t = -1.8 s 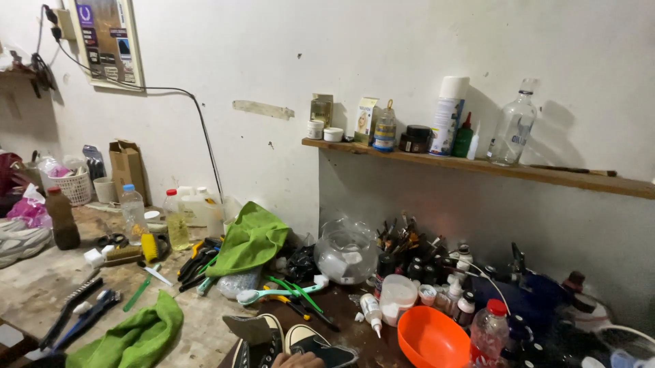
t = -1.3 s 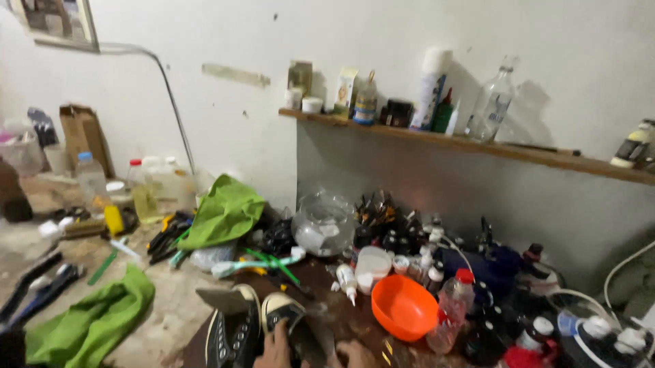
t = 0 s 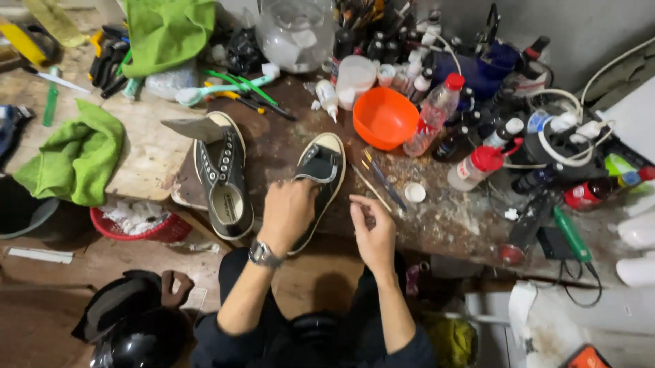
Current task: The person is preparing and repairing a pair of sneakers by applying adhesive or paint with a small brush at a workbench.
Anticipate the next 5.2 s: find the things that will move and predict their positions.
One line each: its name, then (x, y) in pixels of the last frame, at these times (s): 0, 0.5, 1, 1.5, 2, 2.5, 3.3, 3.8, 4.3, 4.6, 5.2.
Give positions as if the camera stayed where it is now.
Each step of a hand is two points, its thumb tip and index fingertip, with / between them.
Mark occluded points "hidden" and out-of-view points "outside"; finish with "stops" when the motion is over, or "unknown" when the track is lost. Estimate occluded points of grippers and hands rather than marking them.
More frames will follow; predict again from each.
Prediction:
black sneaker with folded tongue: (315, 189) (305, 182) (287, 173) (286, 185) stops
small dark bottle with black cap: (449, 144) (449, 144) (449, 144) (449, 144) (461, 143) (469, 183) (416, 211) (457, 234) (456, 256) (478, 242) (486, 205)
left hand: (313, 192)/(313, 191) (304, 195)/(304, 190) (291, 192)/(296, 191) (338, 222)/(345, 201) (365, 249)/(371, 247) (371, 245)/(376, 245) (413, 228)/(414, 195) (442, 225)/(433, 218) (479, 261)/(454, 240) (482, 237)/(458, 229) (363, 181)/(365, 179)
right hand: (354, 206)/(351, 197) (358, 227)/(352, 225) (406, 223)/(400, 217) (473, 137)/(488, 120) (461, 139)/(471, 126) (482, 177)/(488, 159) (414, 212)/(428, 194) (453, 241)/(447, 220) (440, 261)/(445, 240) (463, 243)/(468, 224) (464, 206)/(494, 202)

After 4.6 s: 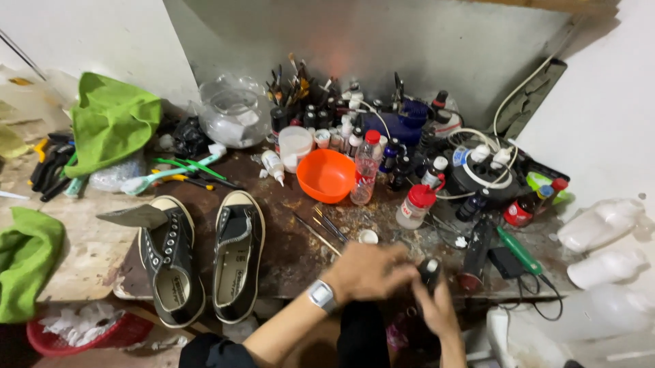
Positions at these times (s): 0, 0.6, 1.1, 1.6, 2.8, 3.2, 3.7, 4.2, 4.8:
small dark bottle with black cap: (429, 276) (428, 238) (425, 233) stops
wooden-handled paintbrush: (318, 235) (323, 242) (393, 261) (392, 232) (386, 217) (375, 225) (389, 219) (369, 233) (375, 228)
left hand: (418, 271)/(402, 267) (314, 237)/(316, 234) (369, 266)/(377, 258) (307, 340)/(303, 343) (295, 333)/(292, 343) (296, 336)/(293, 342) stops
right hand: (416, 279)/(418, 260) (409, 243)/(435, 234) (385, 263)/(379, 253) (395, 237)/(390, 232) (388, 222)/(388, 224) (382, 229)/(378, 227) (390, 225)/(389, 227) (368, 238)/(367, 237) (378, 233)/(374, 235)

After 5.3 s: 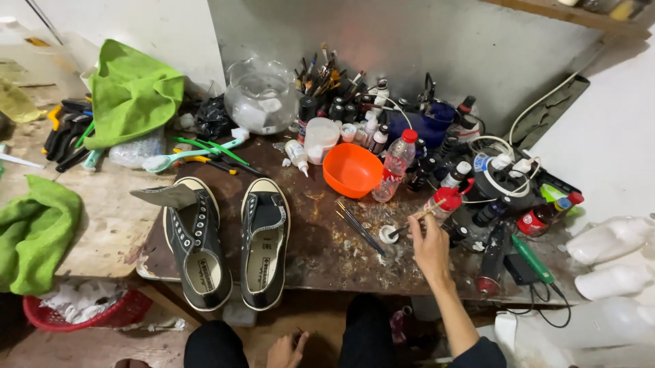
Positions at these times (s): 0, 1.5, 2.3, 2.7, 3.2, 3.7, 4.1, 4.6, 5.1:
wooden-handled paintbrush: (418, 218) (405, 240) (414, 225) (413, 234) (421, 217) (415, 221) (417, 233) (402, 224) (408, 209)
left hand: (307, 333)/(302, 343) (309, 338)/(298, 346) (307, 344)/(304, 346) (306, 345)/(304, 344) (305, 348)/(303, 348) (305, 345)/(310, 347) (302, 348)/(307, 347) (306, 347)/(306, 348) (259, 330)/(263, 330)
right hand: (412, 221)/(412, 226) (405, 243)/(396, 237) (406, 225)/(400, 226) (405, 233)/(396, 231) (412, 217)/(404, 224) (408, 223)/(401, 226) (406, 235)/(400, 233) (397, 221)/(392, 221) (401, 214)/(394, 219)

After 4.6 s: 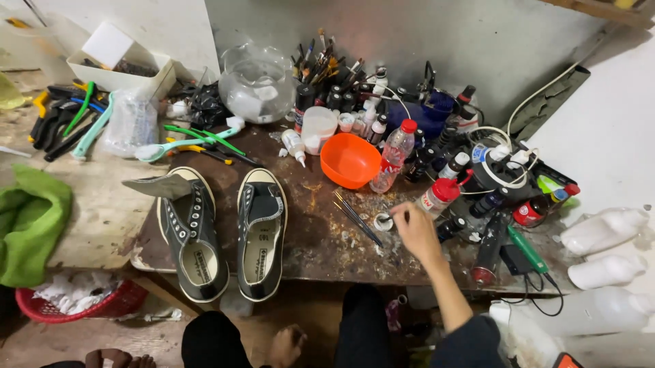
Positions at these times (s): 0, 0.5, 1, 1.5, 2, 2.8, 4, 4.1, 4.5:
black sneaker with folded tongue: (261, 235) (261, 235) (260, 222) (261, 219) (240, 191) (236, 196) stops
black sneaker with raised tongue: (191, 234) (191, 234) (191, 234) (191, 234) (191, 234) (190, 235) (306, 241) stops
wooden-handled paintbrush: (401, 215) (407, 200) (408, 210) (412, 206) (407, 210) (409, 212) stops
left hand: (304, 336)/(304, 337) (257, 322)/(261, 321) (277, 241)/(282, 232) (273, 210)/(271, 193) (255, 182)/(246, 169) (163, 259)/(161, 255) (277, 310)/(280, 311) (283, 326)/(283, 328) (308, 324)/(305, 329)
right hand: (396, 212)/(391, 212) (400, 205)/(392, 210) (400, 208)/(395, 208) (402, 212)/(399, 213) (401, 214)/(394, 216) (406, 216)/(401, 217) (407, 211)/(404, 212) (406, 213)/(403, 212) (402, 216)/(399, 214)

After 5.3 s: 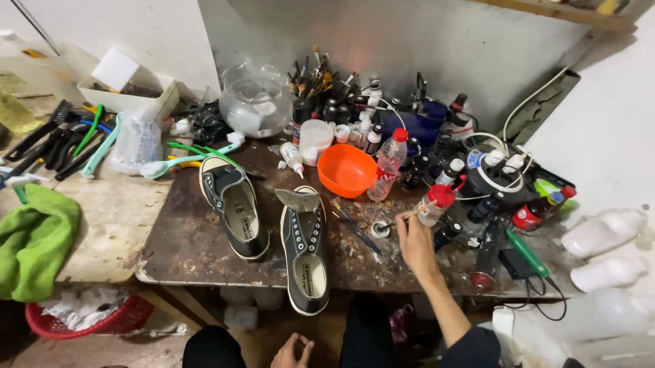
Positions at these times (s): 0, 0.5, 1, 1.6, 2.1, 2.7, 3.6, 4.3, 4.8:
white tissue: hidden hidden hidden hidden hidden hidden hidden (75, 216) (90, 224)
pink tissue pack: (113, 233) (113, 233) (113, 233) (113, 233) (113, 233) (113, 233) (113, 233) (113, 233) (141, 253)
left hand: (313, 342)/(306, 347) (315, 346)/(308, 352) (316, 347)/(308, 351) (317, 351)/(310, 354) (318, 353)/(311, 357) (318, 355)/(312, 359) (135, 278)/(138, 282) (71, 207)/(70, 210) (32, 153)/(28, 164)

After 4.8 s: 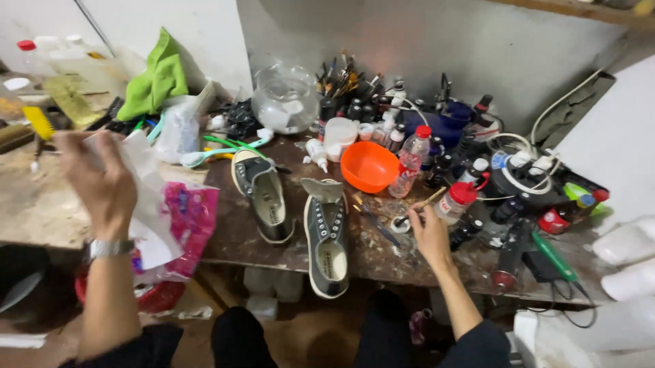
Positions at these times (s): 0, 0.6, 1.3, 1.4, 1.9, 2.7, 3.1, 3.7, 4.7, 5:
wooden-handled paintbrush: (422, 204) (416, 204) (421, 207) (417, 214) (422, 215) (437, 214) (428, 215) (442, 227) (452, 308) (453, 323)
white tissue: (143, 194) (111, 118) (288, 351) (305, 358) (350, 350) (359, 344) (361, 340) (378, 304) (395, 294) (389, 296)
pink tissue pack: (179, 230) (146, 200) stops
left hand: (103, 130)/(100, 140) (57, 54)/(53, 57) (290, 334)/(291, 323) (305, 349)/(313, 343) (348, 348)/(350, 332) (355, 343)/(359, 333) (355, 338)/(360, 327) (374, 306)/(379, 300) (398, 292)/(401, 292) (389, 295)/(391, 291)
right hand: (411, 212)/(411, 211) (405, 212)/(406, 211) (409, 211)/(411, 213) (411, 212)/(412, 215) (415, 215)/(416, 216) (419, 213)/(421, 215) (414, 214)/(416, 217) (428, 223)/(428, 221) (431, 302)/(430, 301) (436, 313)/(436, 310)

